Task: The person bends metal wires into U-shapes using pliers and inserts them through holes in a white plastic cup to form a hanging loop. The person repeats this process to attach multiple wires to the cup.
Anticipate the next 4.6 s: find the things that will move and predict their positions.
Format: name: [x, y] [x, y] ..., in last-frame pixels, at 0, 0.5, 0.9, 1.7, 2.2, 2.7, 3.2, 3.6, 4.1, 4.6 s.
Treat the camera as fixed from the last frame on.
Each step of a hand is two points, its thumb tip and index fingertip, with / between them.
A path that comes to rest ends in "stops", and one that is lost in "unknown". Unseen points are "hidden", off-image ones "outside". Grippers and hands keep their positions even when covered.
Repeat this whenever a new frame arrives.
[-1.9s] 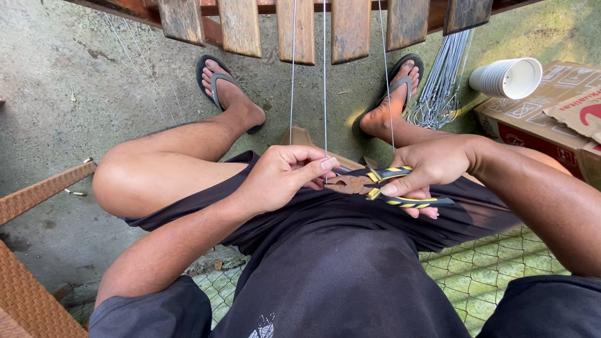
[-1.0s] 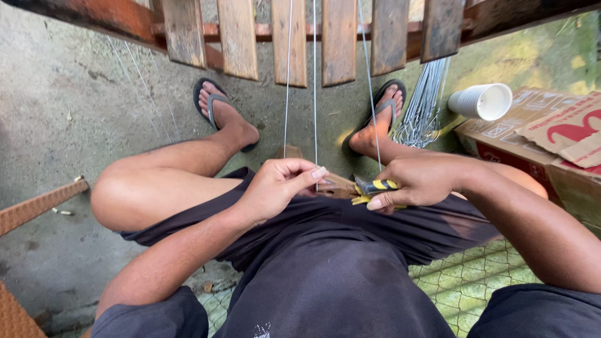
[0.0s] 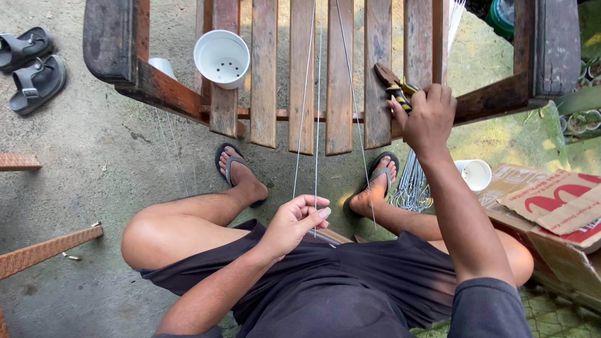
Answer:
yellow and black pliers: [398, 88] [399, 86] [399, 86] [399, 86] [399, 86] [399, 86] [399, 86] [393, 79] [393, 80] [419, 126]
three-strand metal wire hanger: [318, 108] [318, 73] [328, 70] [326, 81] [329, 74] [328, 79] [326, 79] [323, 73] [322, 80] [326, 83]
left hand: [324, 212]/[329, 206] [317, 198]/[315, 194] [312, 186]/[322, 190] [314, 178]/[329, 174] [311, 176]/[316, 174] [296, 176]/[285, 158] [337, 190]/[343, 195] [338, 191]/[348, 194] [335, 195]/[345, 197] [334, 205]/[342, 206]
right hand: [386, 98]/[413, 98] [368, 179]/[366, 171] [369, 168]/[358, 161] [342, 162]/[337, 156] [337, 160]/[333, 155] [334, 160]/[329, 156] [336, 157]/[333, 154] [397, 102]/[419, 82] [392, 97]/[410, 66] [412, 140]/[421, 131]

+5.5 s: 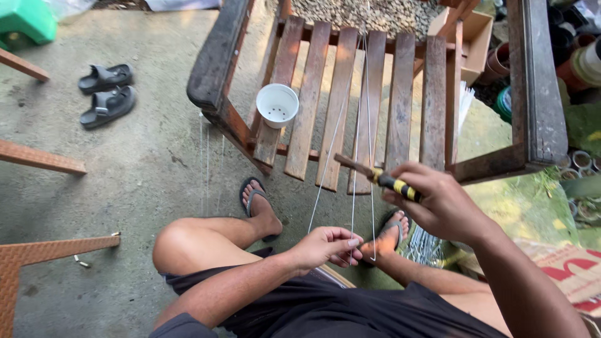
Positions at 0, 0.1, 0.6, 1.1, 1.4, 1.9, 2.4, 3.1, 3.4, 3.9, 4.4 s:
yellow and black pliers: [380, 177] [389, 200] [459, 149] [401, 248] [391, 278] [385, 284] [383, 282] [383, 281] [383, 281] [381, 287] [380, 286]
three-strand metal wire hanger: [357, 136] [356, 135] [356, 138] [352, 171] [348, 205] [348, 211] stops
left hand: [353, 240]/[360, 243] [352, 241]/[360, 244] [356, 234]/[362, 238] [345, 248]/[353, 252] [343, 254]/[351, 262] [344, 265]/[350, 273] stops
right hand: [385, 200]/[387, 194] [394, 220]/[396, 212] [447, 173]/[437, 174] [410, 270]/[406, 261] [404, 303]/[400, 288] [399, 307]/[390, 287] [397, 305]/[387, 287] [398, 302]/[390, 287] [399, 302]/[390, 287] [406, 306]/[387, 280] [404, 302]/[385, 282]

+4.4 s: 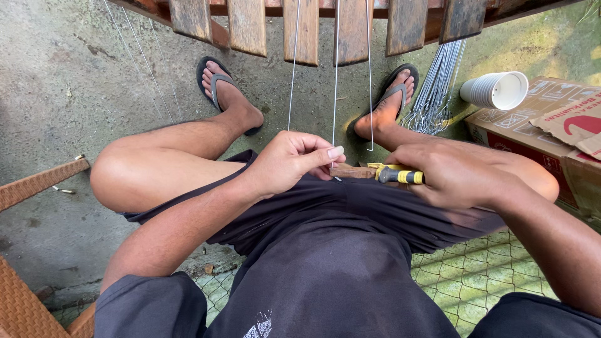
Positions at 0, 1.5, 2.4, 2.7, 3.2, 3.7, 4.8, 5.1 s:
yellow and black pliers: [381, 173] [383, 171] [380, 165] [388, 176] [372, 179] [373, 174] [421, 109] outside
three-strand metal wire hanger: [336, 80] [335, 63] [331, 57] [330, 64] [326, 66] [325, 66] [327, 15] outside
left hand: [333, 152]/[340, 160] [333, 149]/[339, 158] [330, 151]/[335, 157] [327, 151]/[335, 155] [322, 153]/[328, 156] [323, 157]/[328, 161] [322, 147]/[329, 148] [324, 149]/[332, 146]
right hand: [410, 186]/[387, 165] [406, 187]/[394, 172] [406, 168]/[402, 153] [400, 200]/[396, 191] [388, 180]/[404, 203] [384, 178]/[412, 193] [422, 127]/[425, 120] outside

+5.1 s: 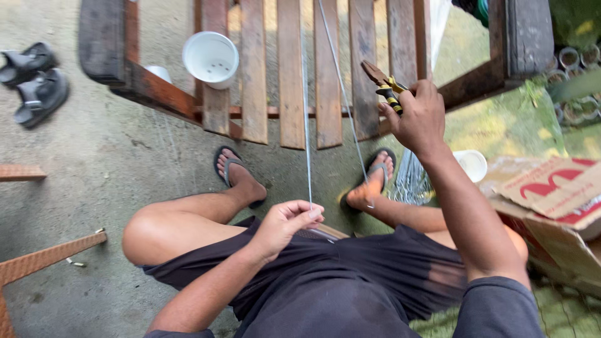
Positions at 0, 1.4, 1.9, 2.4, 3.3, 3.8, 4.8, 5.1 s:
three-strand metal wire hanger: [307, 103] [316, 71] [322, 82] [331, 79] [318, 66] [325, 92] [310, 70] [312, 71]
white plastic cup with holes: [210, 59] [210, 59] [210, 59] [210, 59] [210, 50] [269, 149] [319, 221] [318, 221]
left hand: [313, 213]/[320, 211] [327, 214]/[318, 186] [251, 151]/[246, 151] [319, 163]/[322, 152] [229, 68]/[223, 51] [266, 159]/[265, 138] [329, 197]/[336, 197] [326, 198]/[332, 199]
right hand: [380, 108]/[400, 101] [332, 169]/[328, 166] [338, 168]/[333, 163] [354, 165]/[347, 156] [329, 169]/[325, 162] [334, 172]/[332, 167] [320, 165]/[321, 165] [319, 139]/[323, 138]

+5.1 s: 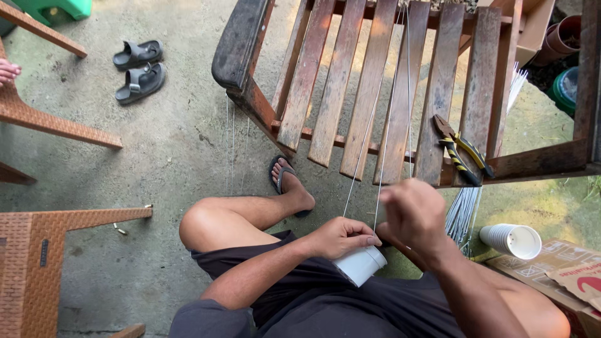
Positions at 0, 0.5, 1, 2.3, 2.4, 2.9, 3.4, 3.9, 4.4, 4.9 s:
three-strand metal wire hanger: [387, 122] [387, 119] [384, 157] [372, 201] [372, 201] [370, 203] [371, 191] [375, 176] [378, 166] [369, 174]
white plastic cup with holes: [361, 263] [360, 264] [359, 280] [368, 277] [368, 277] [368, 278] [365, 273] [365, 273] [356, 266] [350, 258]
left hand: [372, 242]/[377, 244] [371, 244]/[376, 245] [365, 271]/[370, 257] [358, 261]/[367, 258] [358, 261]/[368, 255] [355, 264]/[367, 256] [361, 273]/[359, 261] [369, 275]/[366, 263] [365, 263]/[360, 256] [353, 254]/[352, 247]
right hand: [387, 187]/[391, 187] [390, 202]/[392, 202] [369, 238]/[369, 239] [361, 246]/[362, 247] [361, 246]/[362, 246] [360, 247]/[363, 246] [382, 236]/[384, 234] [358, 231]/[350, 223] [328, 210]/[325, 208] [361, 215]/[353, 208]

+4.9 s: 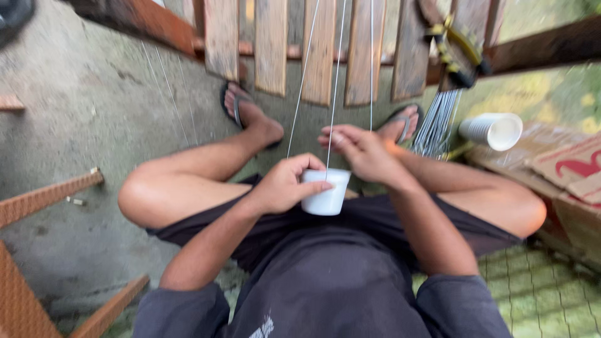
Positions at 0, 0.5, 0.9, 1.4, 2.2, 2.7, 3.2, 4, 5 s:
three-strand metal wire hanger: [335, 86] [334, 113] [334, 106] [333, 119] [337, 110] [344, 104] [345, 95] [346, 78] [350, 61]
white plastic cup with holes: [325, 192] [329, 197] [330, 193] [333, 193] [335, 189] [339, 189] [338, 186] [337, 193] [331, 198]
left hand: [327, 187]/[326, 178] [327, 188]/[331, 176] [327, 178]/[330, 180] [325, 184]/[327, 187] [330, 184]/[332, 184] [326, 192]/[332, 183] [327, 192]/[331, 184] [328, 193]/[335, 184] [329, 188]/[327, 192]
right hand: [332, 139]/[322, 130] [348, 191]/[342, 185] [346, 191]/[341, 186] [347, 196]/[342, 191] [334, 196]/[343, 187] stops

